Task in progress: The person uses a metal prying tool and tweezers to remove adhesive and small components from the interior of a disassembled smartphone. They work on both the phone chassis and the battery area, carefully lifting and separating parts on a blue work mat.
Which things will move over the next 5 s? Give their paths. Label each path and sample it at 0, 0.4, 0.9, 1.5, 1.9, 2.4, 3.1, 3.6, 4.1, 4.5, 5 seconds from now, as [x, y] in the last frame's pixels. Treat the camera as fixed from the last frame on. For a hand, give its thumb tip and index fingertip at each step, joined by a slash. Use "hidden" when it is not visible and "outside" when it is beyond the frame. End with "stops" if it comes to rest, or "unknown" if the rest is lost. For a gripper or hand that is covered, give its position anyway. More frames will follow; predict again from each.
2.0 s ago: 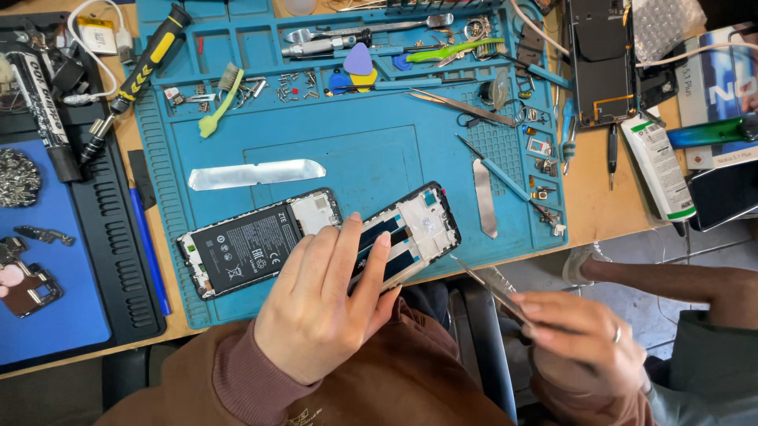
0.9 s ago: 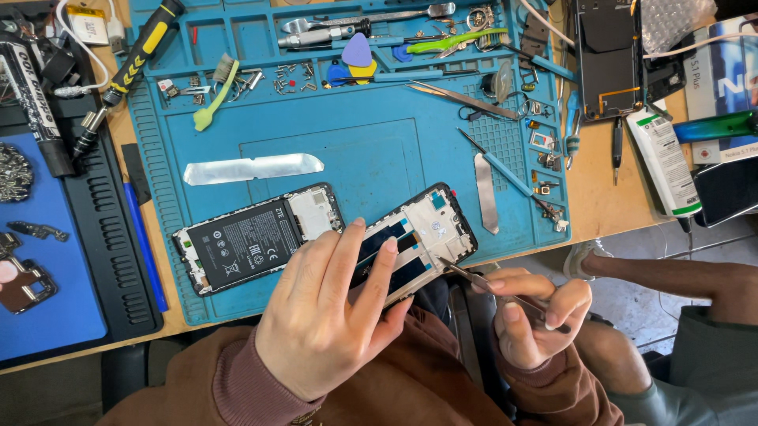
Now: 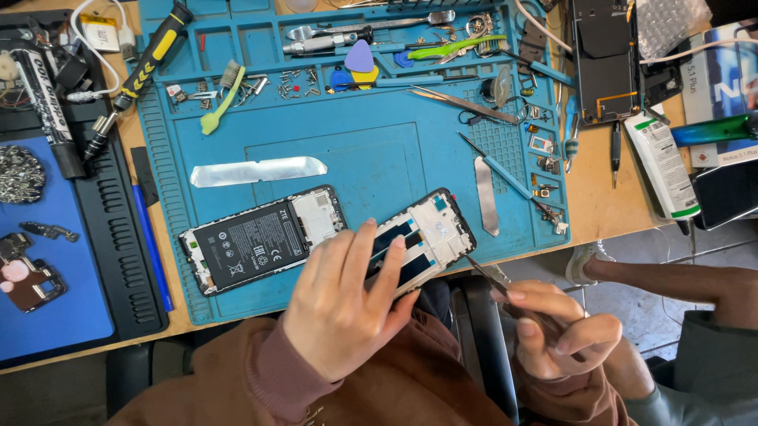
phone display frame with flex cable: [407, 248] [427, 226] [423, 226] [409, 234] stops
phone chassis with black battery: [263, 240] [263, 240] [263, 240] [259, 243] [255, 252] stops
scalpel-like metal prying tool: [523, 306] [546, 298] [552, 280] [484, 275] [391, 275] [351, 261] [357, 265] [362, 266] [364, 267] stops
left hand: [416, 286]/[400, 243] [431, 260]/[424, 217] [436, 277]/[402, 219] [294, 268]/[254, 211] [283, 273]/[250, 225] [270, 284]/[248, 225] [273, 282]/[249, 227] stops
right hand: [534, 320]/[570, 338] [551, 308]/[592, 326] [573, 303]/[572, 301] [479, 280]/[471, 265] [411, 267]/[378, 273] [377, 260]/[346, 260] [383, 263]/[349, 264] [384, 263]/[352, 265] [390, 262]/[351, 265] stops

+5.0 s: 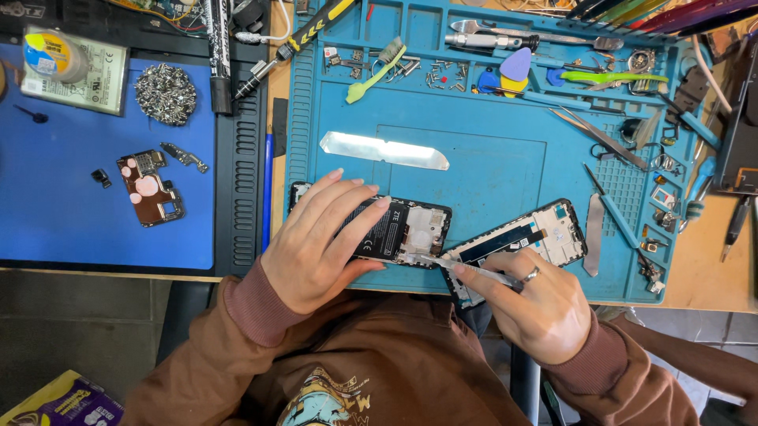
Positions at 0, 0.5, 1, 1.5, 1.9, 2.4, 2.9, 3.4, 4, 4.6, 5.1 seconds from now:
phone chassis with black battery: [373, 228] [372, 228] [373, 228] [373, 228] [373, 228] [360, 221] [357, 218] stops
scalpel-like metal prying tool: [471, 270] [472, 269] [479, 273] [473, 269] [478, 270] [621, 308] [609, 304] [606, 299] [621, 301] [637, 317] [629, 325]
left hand: [393, 263]/[386, 203] [392, 263]/[385, 203] [393, 262]/[386, 203] [393, 263]/[386, 203] [393, 262]/[385, 203] [387, 255]/[375, 194] [390, 255]/[370, 187] [390, 255]/[370, 185] [504, 326]/[484, 262] [533, 268]/[548, 225] [525, 281]/[536, 213]
right hand: [495, 274]/[461, 266] [494, 274]/[461, 267] [503, 278]/[468, 268] [495, 273]/[462, 265] [501, 275]/[467, 266] [619, 308]/[611, 301] [608, 305]/[603, 292] [606, 302]/[599, 286] [629, 306]/[617, 293] [641, 325]/[634, 305] [629, 331]/[622, 304]

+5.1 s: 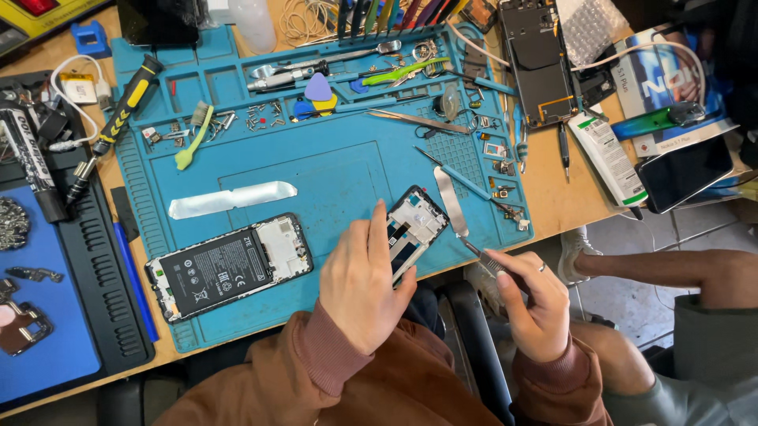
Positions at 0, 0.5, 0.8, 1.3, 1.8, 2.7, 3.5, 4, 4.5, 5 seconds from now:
phone display frame with flex cable: [398, 239] [405, 250] [406, 263] [407, 280] [405, 280] [401, 276] [388, 276] [397, 286] stops
scalpel-like metal prying tool: [502, 270] [496, 277] [491, 286] [487, 292] [485, 289] [485, 284] [558, 249] [457, 230] [426, 234] [424, 236]
left hand: [409, 266]/[383, 205] [410, 266]/[391, 208] [402, 282]/[389, 219] [396, 302]/[403, 235] [396, 299]/[401, 234] [399, 304]/[395, 231] [382, 318]/[380, 233] [378, 320]/[393, 240] [379, 320]/[392, 243] [380, 309]/[395, 245]
right hand: [503, 275]/[492, 254] [506, 282]/[500, 269] [508, 284]/[501, 281] [507, 286]/[493, 283] [504, 286]/[489, 280] [506, 283]/[487, 274] [581, 240]/[642, 194] [458, 221]/[464, 161] [424, 231]/[426, 169] [419, 229]/[423, 171]

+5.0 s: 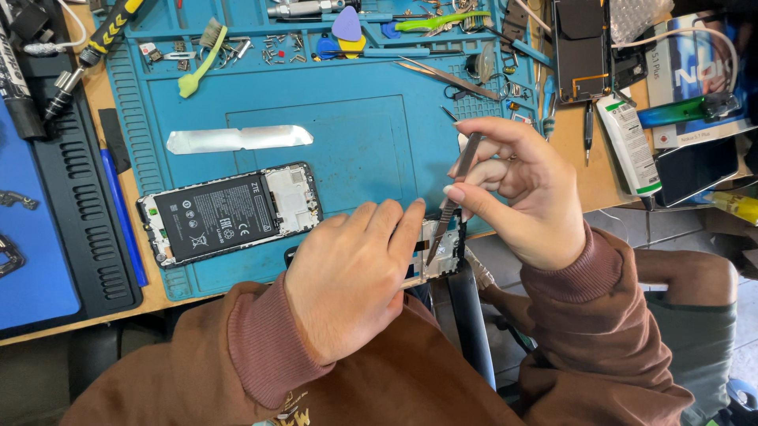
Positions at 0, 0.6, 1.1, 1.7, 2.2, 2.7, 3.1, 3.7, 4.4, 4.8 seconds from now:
phone display frame with flex cable: [415, 253] [408, 239] [413, 203] [413, 196] [405, 198] [394, 203] stops
phone chassis with black battery: [230, 215] [230, 215] [230, 215] [230, 215] [230, 215] [230, 213] [224, 222] [232, 238] [247, 272] [247, 272]
scalpel-like metal prying tool: [454, 199] [521, 191] [550, 225] [520, 244] [521, 230] [512, 227] [496, 235] [436, 270] [388, 288] [386, 288]
left hand: [392, 273]/[418, 206] [403, 274]/[409, 188] [422, 231]/[418, 157] [425, 228]/[415, 161] [413, 241]/[399, 177] [268, 242]/[228, 166] [262, 246]/[224, 185] [267, 256]/[243, 207] [261, 271]/[276, 234] [265, 270]/[282, 233]
right hand: [449, 191]/[463, 127] [526, 175]/[559, 116] [565, 219]/[597, 190] [536, 253]/[553, 248] [539, 245]/[552, 237] [529, 239]/[542, 231] [505, 246]/[516, 229] [442, 278]/[429, 263] [417, 285]/[380, 283] [416, 290]/[379, 283]

